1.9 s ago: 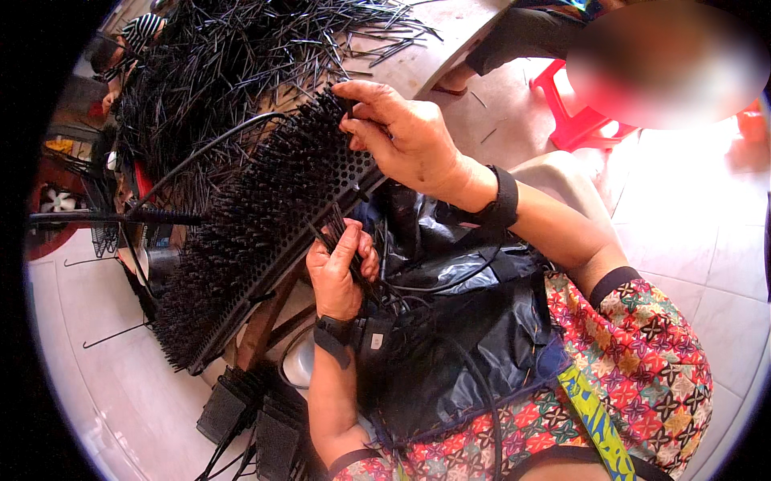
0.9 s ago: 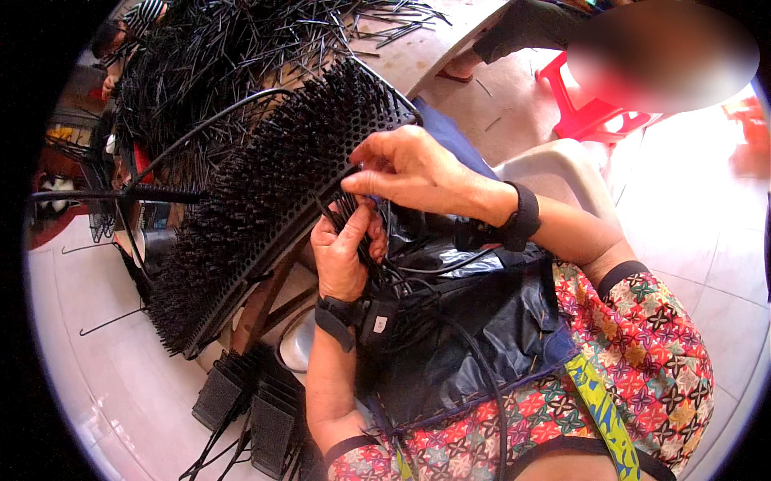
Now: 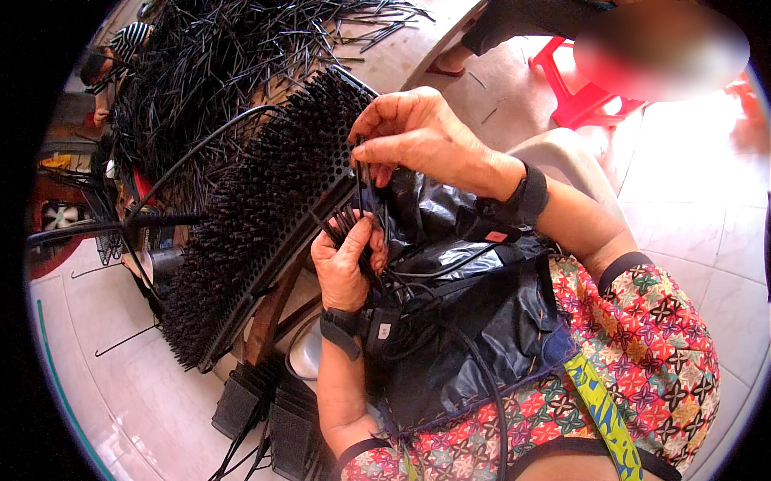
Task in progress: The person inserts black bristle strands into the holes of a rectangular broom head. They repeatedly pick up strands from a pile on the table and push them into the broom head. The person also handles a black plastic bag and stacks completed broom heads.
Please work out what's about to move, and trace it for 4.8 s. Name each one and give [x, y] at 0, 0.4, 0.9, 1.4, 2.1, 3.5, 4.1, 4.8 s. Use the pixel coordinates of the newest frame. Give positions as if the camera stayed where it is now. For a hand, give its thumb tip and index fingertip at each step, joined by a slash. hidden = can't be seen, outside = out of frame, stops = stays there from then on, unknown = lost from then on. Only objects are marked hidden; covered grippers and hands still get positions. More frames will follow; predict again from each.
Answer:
bundle of black bristle strands: [348, 231] [344, 229] [341, 230] [340, 229] [335, 234] [293, 237] [286, 270] [281, 238]
left hand: [365, 221]/[368, 221] [357, 217]/[366, 214] [355, 217]/[363, 216] [353, 217]/[360, 215] [343, 218]/[351, 215] [270, 218]/[280, 203] [239, 249]/[254, 250] [218, 201]/[231, 195]
right hand: [359, 150]/[355, 144] [334, 103]/[329, 88] [324, 131]/[318, 117] [312, 141]/[311, 127] [309, 155]/[296, 145] [336, 254]/[334, 249] [313, 244]/[317, 266] [343, 234]/[322, 230]

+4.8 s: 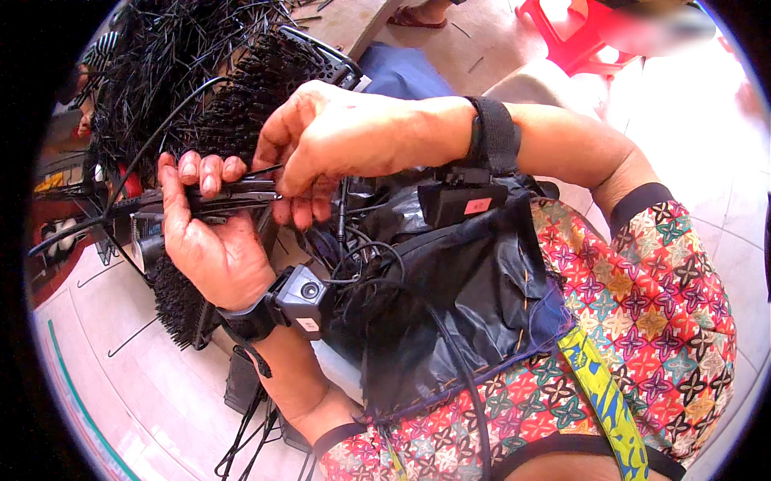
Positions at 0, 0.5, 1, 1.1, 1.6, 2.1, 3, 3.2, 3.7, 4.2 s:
bundle of black bristle strands: [223, 198] [286, 164] [308, 174] [316, 175] [304, 188] [326, 176] [337, 179] [329, 184] [333, 185] [317, 195]
left hand: [161, 173]/[173, 164] [293, 135]/[271, 119] [331, 157]/[339, 151] [344, 162]/[349, 158] [329, 166]/[331, 167] [341, 174]/[354, 161] [351, 174]/[364, 162] [343, 174]/[355, 164] [350, 171]/[357, 165] [334, 171]/[347, 169]
right hand: [285, 185]/[267, 185] [325, 90]/[309, 132] [305, 142]/[311, 157] [315, 151]/[319, 159] [346, 63]/[346, 67] [312, 35]/[312, 25] [267, 79]/[284, 59] [281, 100]/[300, 74] [344, 137]/[352, 140] [364, 17]/[365, 24]

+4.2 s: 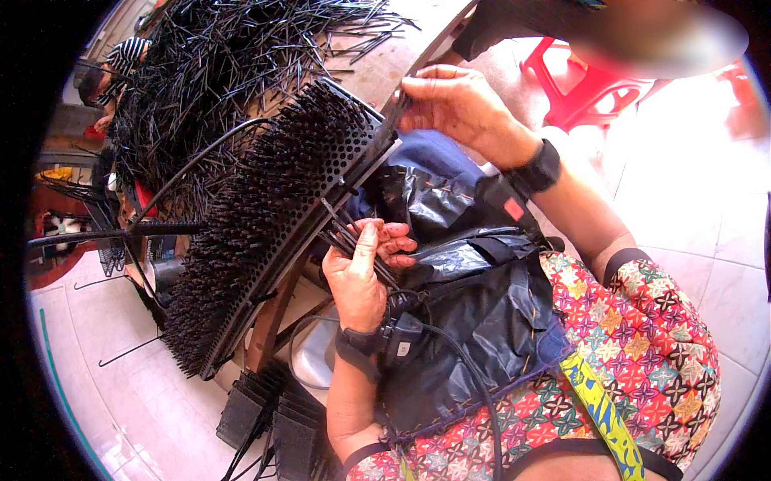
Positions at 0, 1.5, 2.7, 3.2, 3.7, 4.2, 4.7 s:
bundle of black bristle strands: [353, 244] [360, 242] [361, 240] [365, 232] [363, 234] [367, 242] [352, 242]
left hand: [369, 225]/[380, 223] [377, 225]/[387, 224] [376, 227]/[387, 220] [374, 223]/[389, 211] [369, 223]/[387, 215] [380, 228]/[399, 223] [357, 225]/[373, 221]
right hand: [406, 87]/[404, 92] [366, 102]/[358, 91] [346, 112]/[350, 100] [346, 125]/[342, 106] [348, 119]/[359, 101] [367, 221]/[386, 225] [372, 144]/[371, 138]

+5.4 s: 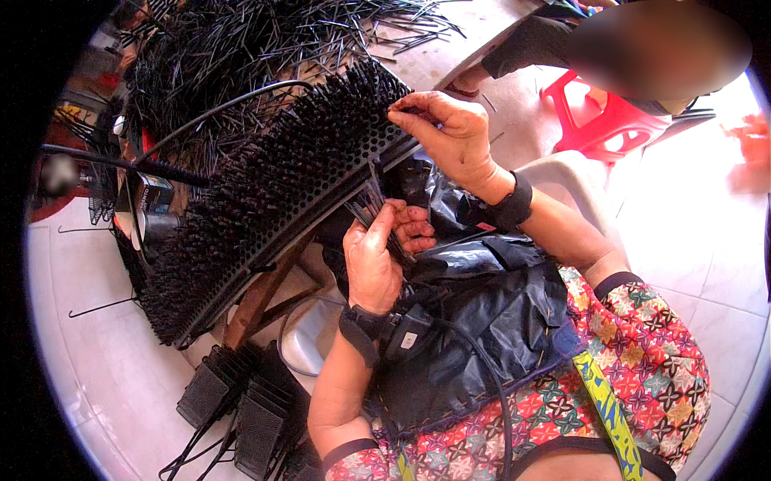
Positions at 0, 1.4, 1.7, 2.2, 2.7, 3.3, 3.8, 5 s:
left hand: [387, 205]/[403, 206] [386, 212]/[407, 204] [384, 215]/[407, 208] [404, 212]/[416, 208] [404, 216]/[406, 209] [380, 206]/[388, 209] [381, 207]/[388, 210] [392, 211]/[411, 207]
right hand: [397, 116]/[399, 104] [358, 119]/[360, 105] [372, 172]/[381, 164] [399, 182]/[401, 185] [418, 165]/[415, 166] [422, 96]/[424, 89] [368, 104]/[377, 95] [386, 173]/[387, 182]

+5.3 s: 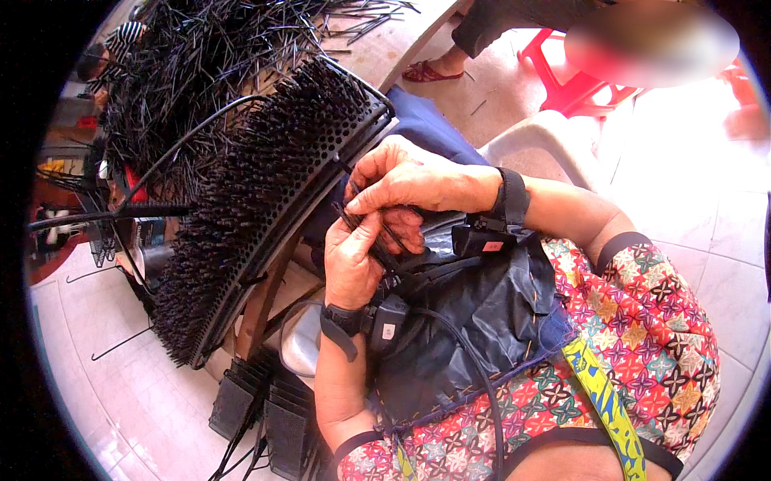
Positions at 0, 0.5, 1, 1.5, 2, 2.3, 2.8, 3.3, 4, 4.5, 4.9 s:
bundle of black bristle strands: [359, 225] [358, 225] [350, 232] [351, 231] [349, 230] [350, 231] [350, 230] [350, 227] [374, 218] [347, 211] [349, 210]
left hand: [374, 211]/[396, 204] [376, 212]/[389, 207] [348, 201]/[369, 187] [345, 200]/[369, 188] [347, 200]/[369, 190] [347, 201]/[369, 189] [345, 199]/[368, 190] [348, 202]/[371, 188] [370, 207]/[394, 194] [346, 201]/[367, 194] [347, 201]/[369, 192]
right hand: [356, 209]/[364, 214] [366, 167]/[364, 163] [377, 90]/[376, 87] [347, 105]/[339, 94] [329, 135]/[321, 124] [326, 131]/[319, 121] [311, 112]/[309, 102] [325, 113]/[323, 103] [358, 189]/[363, 185] [350, 95]/[347, 88] [337, 118]/[342, 109]

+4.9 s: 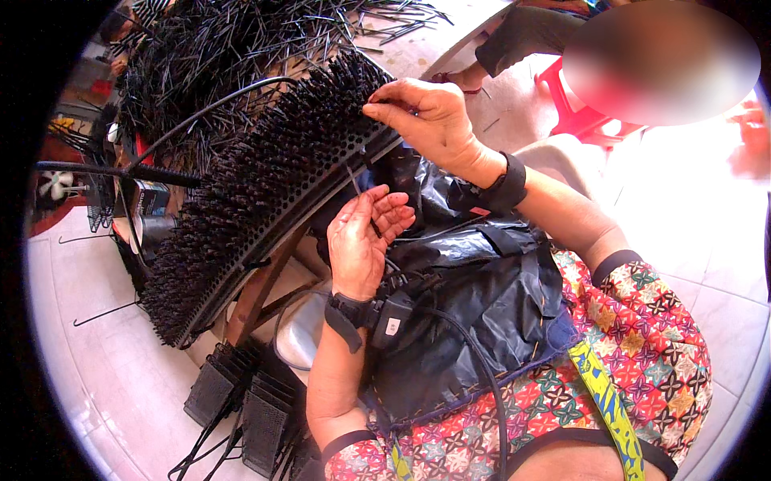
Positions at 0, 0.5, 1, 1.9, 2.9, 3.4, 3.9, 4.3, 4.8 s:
bundle of black bristle strands: [364, 204] [364, 197] [385, 189] hidden hidden hidden hidden hidden hidden
black perforated broom head rack with handle: [261, 192] [261, 192] [261, 192] [261, 192] [261, 192] [313, 185] [310, 216] [293, 224] [270, 244]
left hand: [364, 195]/[386, 190] [366, 195]/[387, 191] [389, 202]/[411, 199] [366, 203]/[381, 182] [117, 195]/[111, 190] [109, 218]/[120, 216] [118, 243]/[132, 260] [126, 250]/[141, 264] [150, 252]/[155, 247]
right hand: [370, 112]/[375, 104] [339, 116]/[349, 107] [376, 166]/[384, 155] [346, 117]/[347, 105] [508, 154]/[517, 143] [547, 183]/[549, 178] [566, 232]/[561, 224] [572, 246]/[567, 237] [583, 274]/[583, 276]

